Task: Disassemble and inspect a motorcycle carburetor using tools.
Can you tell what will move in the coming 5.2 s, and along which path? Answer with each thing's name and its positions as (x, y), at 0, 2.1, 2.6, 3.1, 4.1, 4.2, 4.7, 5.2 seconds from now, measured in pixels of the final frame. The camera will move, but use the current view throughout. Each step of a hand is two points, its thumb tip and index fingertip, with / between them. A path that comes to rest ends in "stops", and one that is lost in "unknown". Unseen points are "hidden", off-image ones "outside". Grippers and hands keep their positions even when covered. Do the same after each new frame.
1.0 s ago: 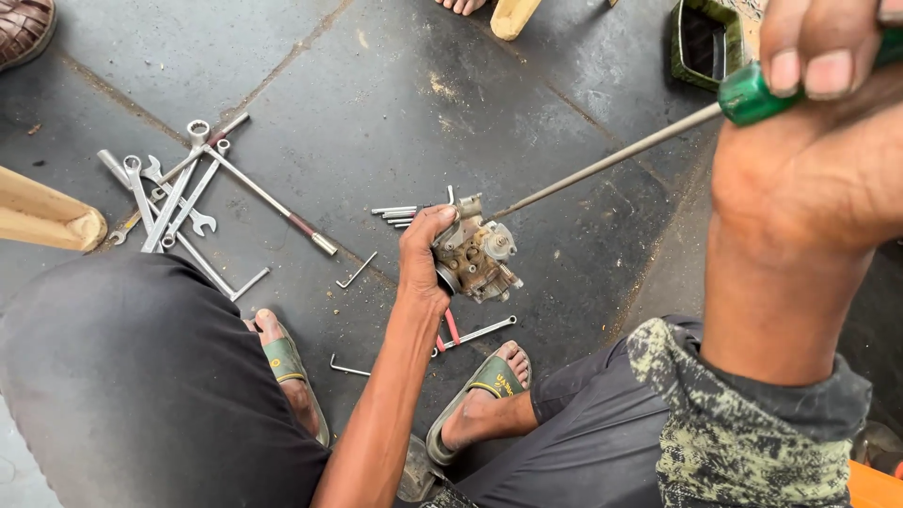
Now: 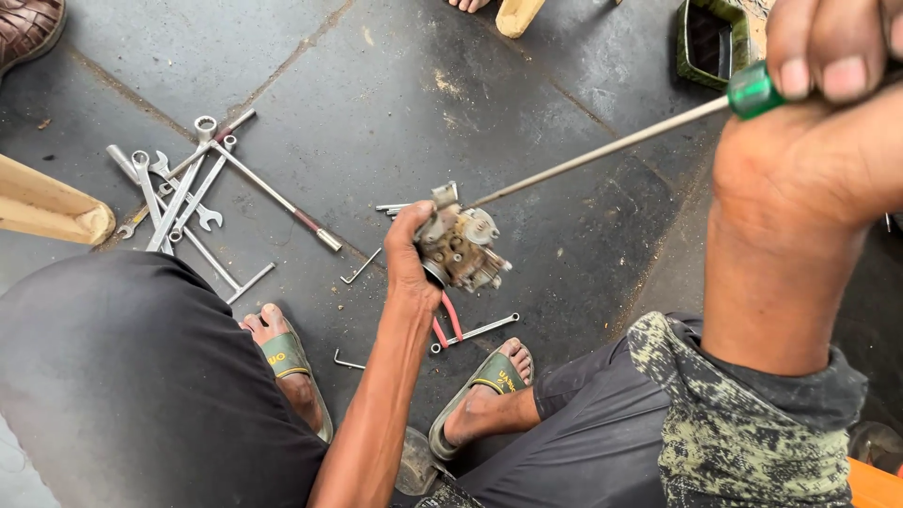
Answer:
metal motorcycle carburetor: (460, 244) (467, 248) (449, 236) (442, 234) (474, 206) (475, 206) (444, 208) (427, 213)
long green-handled screwdriver: hidden hidden hidden hidden (580, 239) (579, 237) (557, 194) (584, 202)
left hand: (426, 207)/(433, 203) (431, 216)/(434, 205) (392, 206)/(421, 189) (383, 198)/(409, 197) (411, 211)/(422, 179) (409, 218)/(424, 165) (405, 203)/(407, 181) (388, 193)/(395, 182)

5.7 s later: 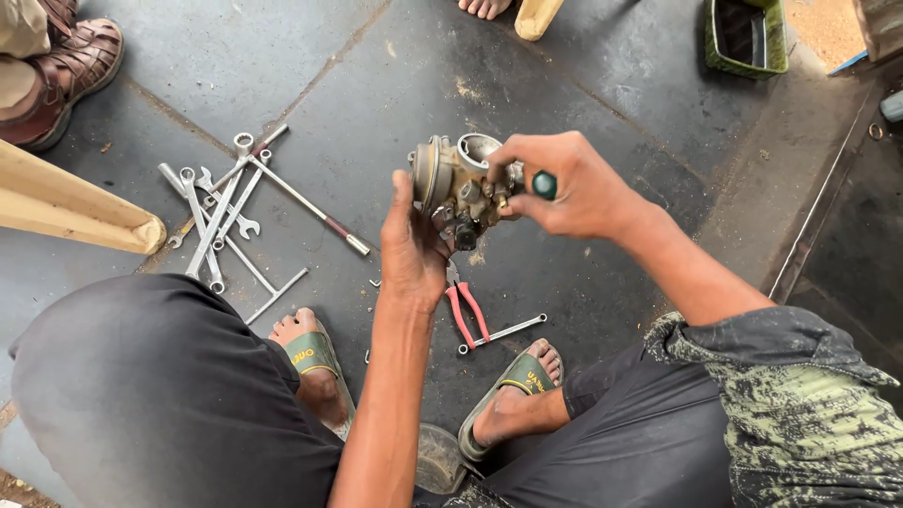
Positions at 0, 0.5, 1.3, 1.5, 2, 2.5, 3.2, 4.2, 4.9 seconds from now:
metal motorcycle carburetor: (463, 186) (455, 193) (435, 200) (430, 201) (457, 199) (444, 208) stops
long green-handled screwdriver: (543, 186) (539, 211) (571, 221) (545, 281) (507, 266) (486, 302) (518, 293) (524, 274) (559, 235)
left hand: (398, 177)/(440, 165) (375, 198)/(446, 164) (391, 210)/(407, 156) (351, 216)/(396, 153) (402, 228)/(409, 143) (386, 213)/(393, 167) (375, 211)/(388, 166) (366, 202)/(392, 169) (360, 184)/(415, 162)
right hand: (512, 208)/(496, 176) (502, 202)/(524, 162) (532, 225)/(516, 217) (521, 269)/(503, 268) (492, 266)/(487, 257) (478, 298)/(481, 273) (507, 277)/(508, 279) (498, 270)/(472, 228) (510, 256)/(477, 225)

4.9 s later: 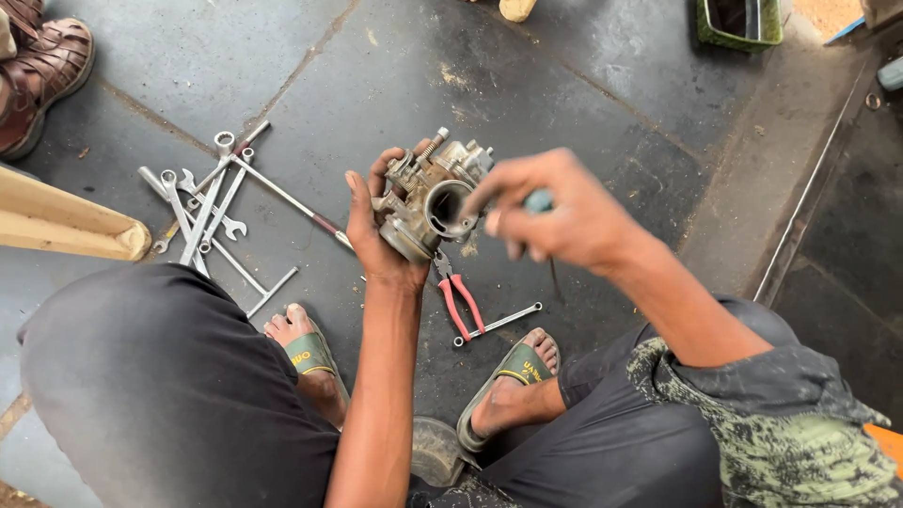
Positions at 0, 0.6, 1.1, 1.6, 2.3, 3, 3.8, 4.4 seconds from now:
metal motorcycle carburetor: (430, 198) (460, 173) (485, 239) (493, 239) (487, 238) (490, 237) (488, 232) (467, 230)
long green-handled screwdriver: (543, 219) (563, 218) (632, 179) (626, 173) (625, 171) (527, 202) (525, 218) (611, 191)
left hand: (345, 176)/(400, 153) (446, 194)/(389, 114) (482, 195)/(480, 166) (486, 192)/(488, 159) (484, 194)/(481, 162) (479, 193)/(480, 162) (476, 215)/(480, 153) (459, 188)/(463, 150)
right hand: (496, 241)/(462, 212) (506, 150)/(509, 163) (498, 236)/(460, 158) (502, 223)/(465, 163) (507, 230)/(456, 171) (519, 220)/(459, 175) (510, 236)/(451, 191) (482, 212)/(442, 157)

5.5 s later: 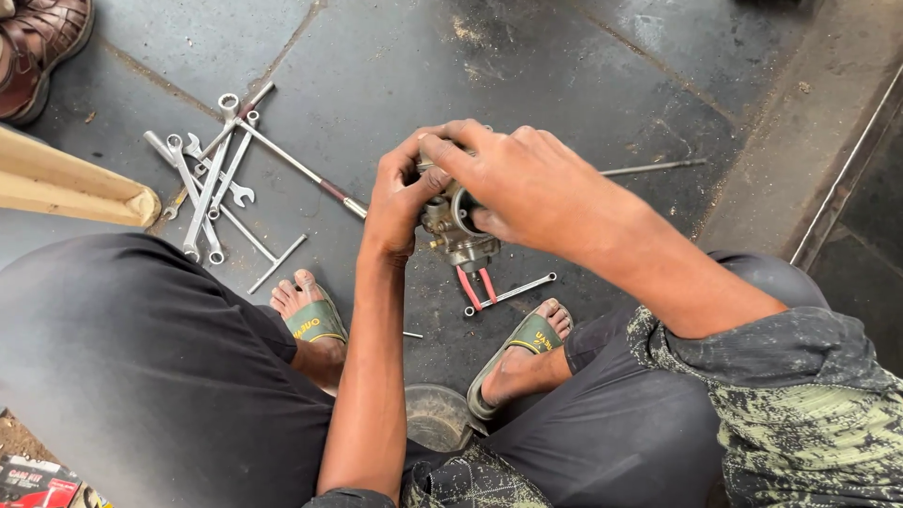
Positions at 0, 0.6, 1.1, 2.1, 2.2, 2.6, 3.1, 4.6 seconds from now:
metal motorcycle carburetor: (456, 217) (457, 213) (464, 207) (462, 213) (463, 200) (465, 196) stops
long green-handled screwdriver: (614, 172) (608, 167) (611, 170) (612, 159) (608, 150) (505, 160) hidden (514, 137)
left hand: (452, 167)/(457, 136) (444, 155)/(451, 132) (442, 150)/(452, 131) (446, 154)/(457, 138) (435, 145)/(453, 136) (437, 150)/(451, 129) (419, 138)/(449, 126) (416, 150)/(437, 129)
right hand: (483, 210)/(427, 141) (477, 193)/(426, 134) (481, 173)/(440, 126) (482, 198)/(438, 134) (476, 185)/(445, 126) (482, 189)/(441, 124) (463, 166)/(433, 77) (476, 161)/(439, 104)

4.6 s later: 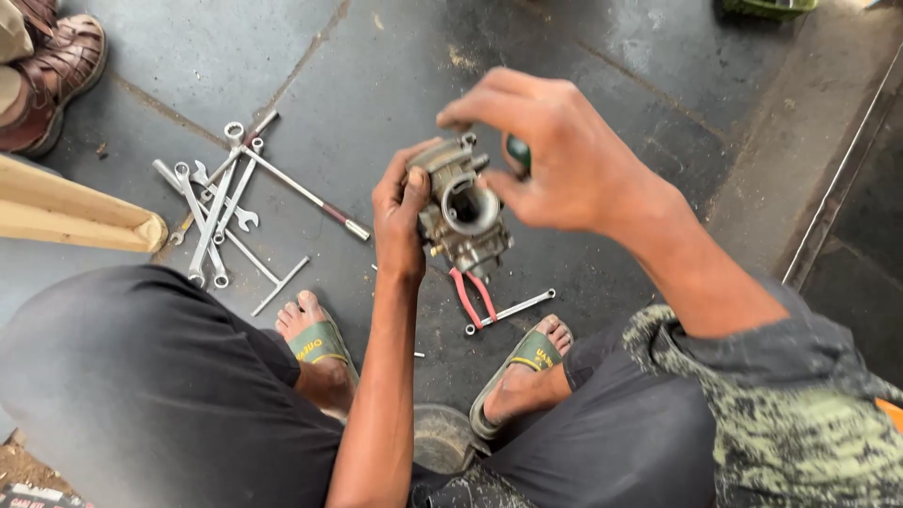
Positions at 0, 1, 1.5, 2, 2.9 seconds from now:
metal motorcycle carburetor: (461, 206) (464, 184) (498, 179) (469, 196) (460, 198)
long green-handled screwdriver: (518, 151) (564, 162) (582, 166) (563, 172) (549, 177)
left hand: (419, 163)/(439, 141) (408, 156)/(435, 150) (445, 181)/(429, 157) (431, 189)/(433, 167) (433, 189)/(426, 170)
right hand: (480, 175)/(443, 119) (497, 220)/(504, 145) (537, 211)/(523, 135) (518, 215)/(485, 145) (506, 219)/(478, 150)

